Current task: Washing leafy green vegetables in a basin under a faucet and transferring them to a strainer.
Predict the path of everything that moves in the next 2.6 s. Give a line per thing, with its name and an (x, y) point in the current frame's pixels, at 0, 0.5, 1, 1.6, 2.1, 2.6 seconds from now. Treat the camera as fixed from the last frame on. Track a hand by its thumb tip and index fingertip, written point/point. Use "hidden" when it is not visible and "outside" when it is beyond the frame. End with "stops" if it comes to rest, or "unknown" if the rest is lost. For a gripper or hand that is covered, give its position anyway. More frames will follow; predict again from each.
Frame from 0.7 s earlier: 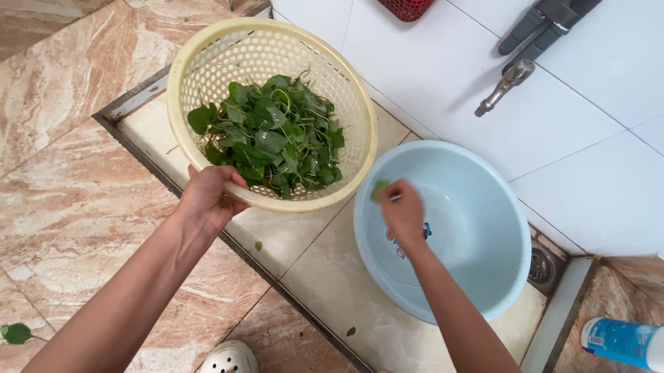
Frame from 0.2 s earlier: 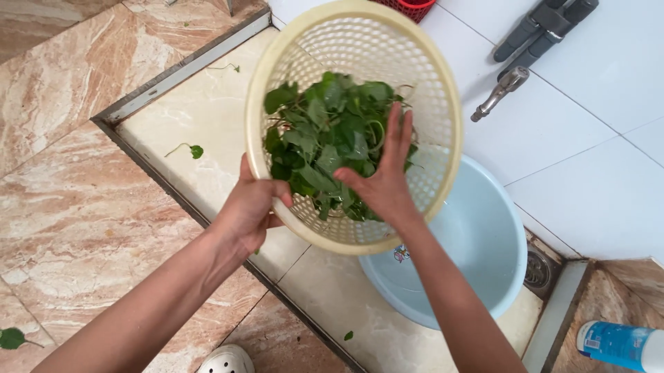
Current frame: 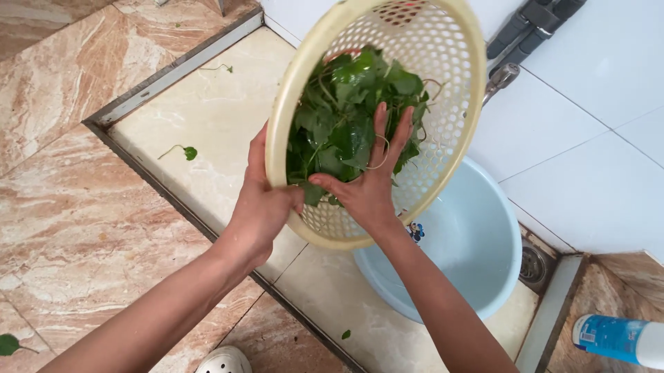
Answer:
cream plastic strainer basket: (373, 116) (446, 92) (434, 101) (432, 102) (432, 106) (429, 110)
bunch of leafy greens: (353, 119) (398, 117) (396, 121) stops
left hand: (297, 202)/(280, 120) (301, 213)/(309, 98) (303, 213)/(310, 102) stops
right hand: (307, 181)/(386, 106) (311, 159)/(416, 115) (308, 160)/(410, 114) (312, 160)/(407, 111) (312, 160)/(407, 114) (312, 161)/(400, 114)

